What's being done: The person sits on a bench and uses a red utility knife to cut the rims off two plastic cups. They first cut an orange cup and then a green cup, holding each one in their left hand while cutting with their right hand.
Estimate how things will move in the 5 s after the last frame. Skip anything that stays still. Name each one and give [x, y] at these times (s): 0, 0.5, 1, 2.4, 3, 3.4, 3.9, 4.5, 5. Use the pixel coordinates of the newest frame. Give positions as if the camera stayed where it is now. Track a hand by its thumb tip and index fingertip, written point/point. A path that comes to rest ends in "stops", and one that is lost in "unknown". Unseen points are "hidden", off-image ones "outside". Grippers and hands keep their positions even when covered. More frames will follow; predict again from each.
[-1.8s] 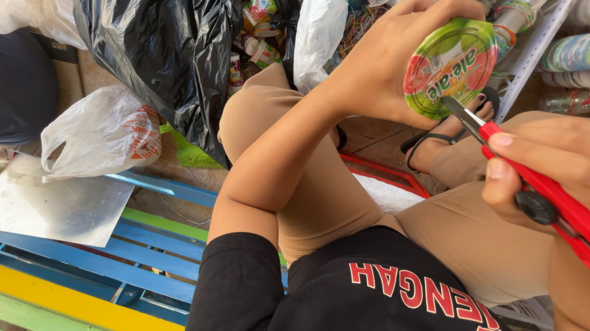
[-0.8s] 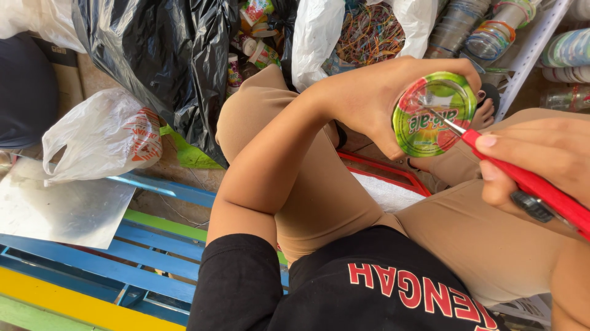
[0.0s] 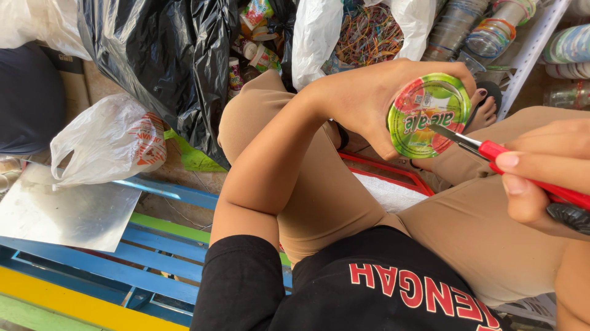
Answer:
green printed plastic cup: [429, 115] [398, 152] [400, 153] [398, 145] [392, 142] [392, 140] [394, 138] [396, 129] [398, 97]
red utility knife: [525, 168] [514, 208] [495, 215] [509, 185] [517, 206] [518, 200] [530, 144] [522, 142] [527, 94]
green and red printed film lid: [429, 115] [398, 152] [400, 153] [398, 145] [392, 142] [392, 140] [394, 138] [396, 129] [398, 97]
left hand: [403, 165]/[465, 105] [356, 178]/[417, 163] [361, 174]/[423, 167] [355, 170]/[415, 155] [349, 169]/[414, 153] [351, 167]/[415, 152] [351, 164]/[421, 146] [356, 157]/[426, 129] [370, 140]/[428, 94]
right hand: [511, 168]/[513, 160] [470, 208]/[474, 191] [445, 203]/[437, 187] [470, 177]/[469, 153] [484, 189]/[481, 183] [480, 183]/[476, 178] [513, 152]/[512, 132] [497, 146]/[492, 127] [529, 105]/[519, 75]

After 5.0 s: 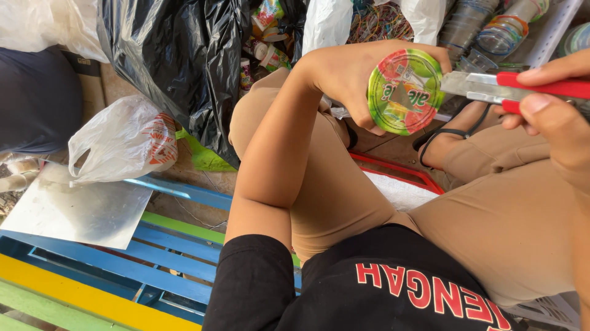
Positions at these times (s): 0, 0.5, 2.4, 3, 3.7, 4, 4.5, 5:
green printed plastic cup: [405, 92] [404, 87] [464, 46] [458, 72] [433, 77] [441, 81] [433, 65] [452, 63]
red utility knife: [539, 90] [536, 87] hidden [474, 128] outside outside [533, 90] [516, 52]
green and red printed film lid: [405, 92] [404, 87] [467, 46] [464, 70] [490, 74] [504, 51] [455, 58] [459, 76]
left hand: [376, 136]/[436, 88] [377, 133]/[433, 85] [463, 82]/outside [463, 103]/[485, 26] [418, 134]/[478, 51] [430, 131]/[486, 40] [423, 96]/[459, 23] [445, 67]/[482, 18]
right hand: [541, 102]/[531, 71] [525, 93]/[520, 66] [570, 60]/[557, 42] [470, 91]/[450, 79] [522, 68]/[530, 70] [557, 34]/[548, 36] [494, 65]/[512, 21] [474, 59]/[495, 63]

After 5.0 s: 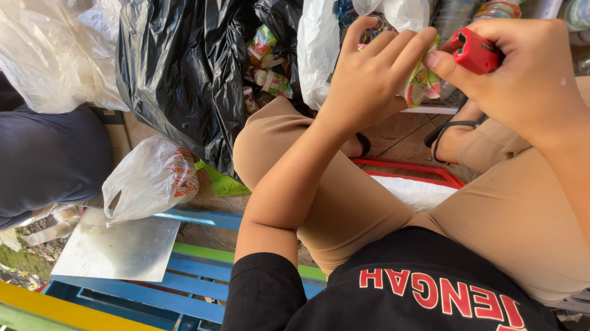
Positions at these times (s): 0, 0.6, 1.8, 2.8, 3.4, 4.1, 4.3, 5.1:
green printed plastic cup: [418, 71] [434, 72] [392, 24] [357, 10] [406, 28] [410, 32] [410, 31] [400, 18]
red utility knife: [475, 52] [507, 30] [513, 25] [463, 14] [478, 11] [466, 15] [457, 17] [476, 17]
green and red printed film lid: [427, 81] [442, 75] [460, 61] hidden hidden hidden hidden [440, 19]
left hand: [415, 75]/[431, 29] [436, 65]/[442, 28] [374, 19]/outside [371, 19]/outside [415, 43]/outside [420, 43]/outside [407, 41]/outside [423, 38]/[390, 10]
right hand: [437, 64]/[459, 64] [460, 54]/[464, 57] [465, 36]/[472, 44] [431, 36]/[432, 17] [425, 29]/[446, 32] [430, 37]/[443, 24] [419, 42]/[440, 27] [436, 25]/[448, 25]

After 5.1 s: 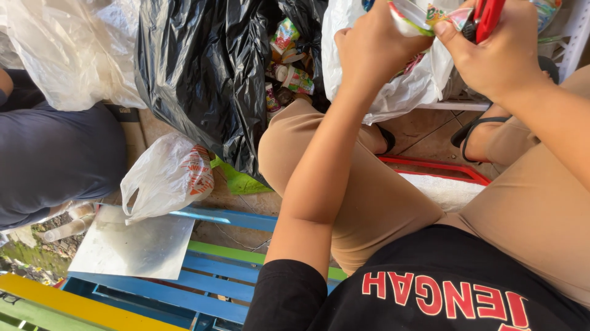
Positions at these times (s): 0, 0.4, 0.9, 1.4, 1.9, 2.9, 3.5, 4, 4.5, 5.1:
green printed plastic cup: [408, 18] [392, 30] [382, 22] [434, 57] [411, 57] outside outside [342, 33] [340, 34] [363, 28]
red utility knife: [487, 17] [493, 4] outside outside outside outside outside [465, 33] [437, 102] [443, 102]
green and red printed film lid: [450, 18] [462, 11] hidden hidden hidden hidden hidden hidden hidden hidden
left hand: [432, 38]/[398, 11] [394, 37]/[376, 16] [402, 37]/[373, 11] [450, 104]/[394, 28] [422, 90]/[395, 27] [371, 30]/outside [353, 15]/outside [335, 53]/[359, 21] [351, 59]/[346, 17] [378, 44]/[355, 3]
right hand: [445, 25]/[458, 25] [456, 24]/[475, 17] [451, 24]/[457, 6] outside outside [424, 74]/[421, 17] [502, 16]/outside [480, 20]/[438, 23] [429, 91]/[418, 73] [433, 85]/[422, 73]

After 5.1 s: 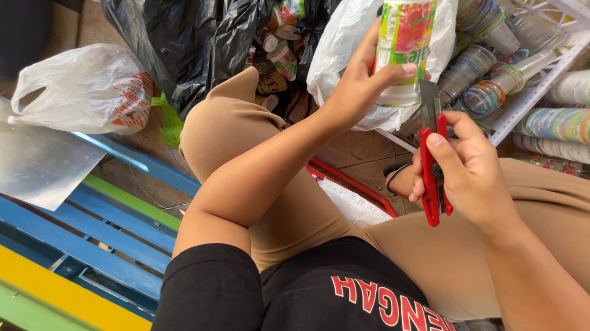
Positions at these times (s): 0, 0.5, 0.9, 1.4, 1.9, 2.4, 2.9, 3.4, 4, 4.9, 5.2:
green printed plastic cup: [404, 50] [402, 45] [396, 44] [412, 43] [442, 44] [438, 43] [428, 44] [424, 42] [421, 44] [422, 46] [434, 54]
red utility knife: [433, 158] [435, 157] [433, 155] [450, 154] [472, 145] [475, 145] [469, 150] [467, 150] [465, 150] [461, 148] [460, 147]
left hand: [410, 74]/[410, 20] [416, 62]/[403, 11] [413, 61]/[394, 14] [423, 60]/[413, 17] [451, 69]/[437, 10] [448, 58]/[427, 11] [446, 63]/[408, 11] [442, 53]/[399, 14] [444, 53]/[407, 17] [442, 57]/[404, 16] [455, 74]/[417, 11]
right hand: [435, 139]/[428, 122] [437, 132]/[425, 120] [435, 132]/[426, 118] [454, 126]/[445, 111] [479, 118]/[466, 105] [482, 121]/[464, 108] [473, 123]/[457, 109] [473, 120]/[452, 108] [470, 125]/[451, 111] [467, 122]/[452, 114] [482, 106]/[448, 134]

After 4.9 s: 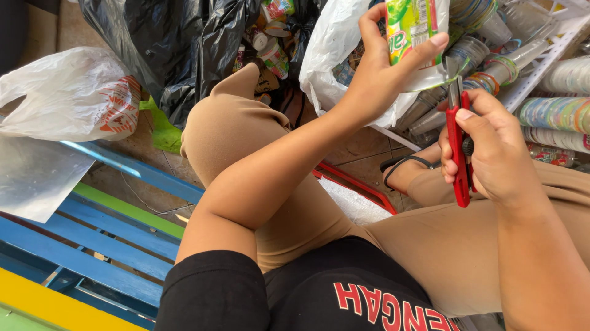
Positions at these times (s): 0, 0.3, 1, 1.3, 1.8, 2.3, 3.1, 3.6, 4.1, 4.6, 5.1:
green printed plastic cup: [414, 37] [427, 45] [394, 22] [385, 16] [400, 22] [412, 22] [413, 1] [405, 3] [404, 11] [422, 65] [391, 29]
red utility knife: [458, 140] [457, 138] [461, 92] [446, 81] [454, 63] [447, 73] [426, 96] [416, 102] [457, 86] [478, 124] [482, 123]
left hand: [435, 48]/[394, 7] [450, 64]/[408, 1] [399, 10]/outside [381, 7]/outside [390, 4]/outside [395, 0]/outside outside outside outside [416, 57]/[428, 55] [411, 44]/outside
right hand: [463, 113]/[447, 105] [477, 96]/[444, 126] [439, 83]/[453, 122] [424, 77]/[453, 110] [436, 70]/[458, 49] [434, 84]/[444, 74] [412, 80]/[411, 72] [406, 90]/[403, 77] [457, 54]/[465, 49] [457, 102]/[462, 99] [514, 106]/[492, 88]

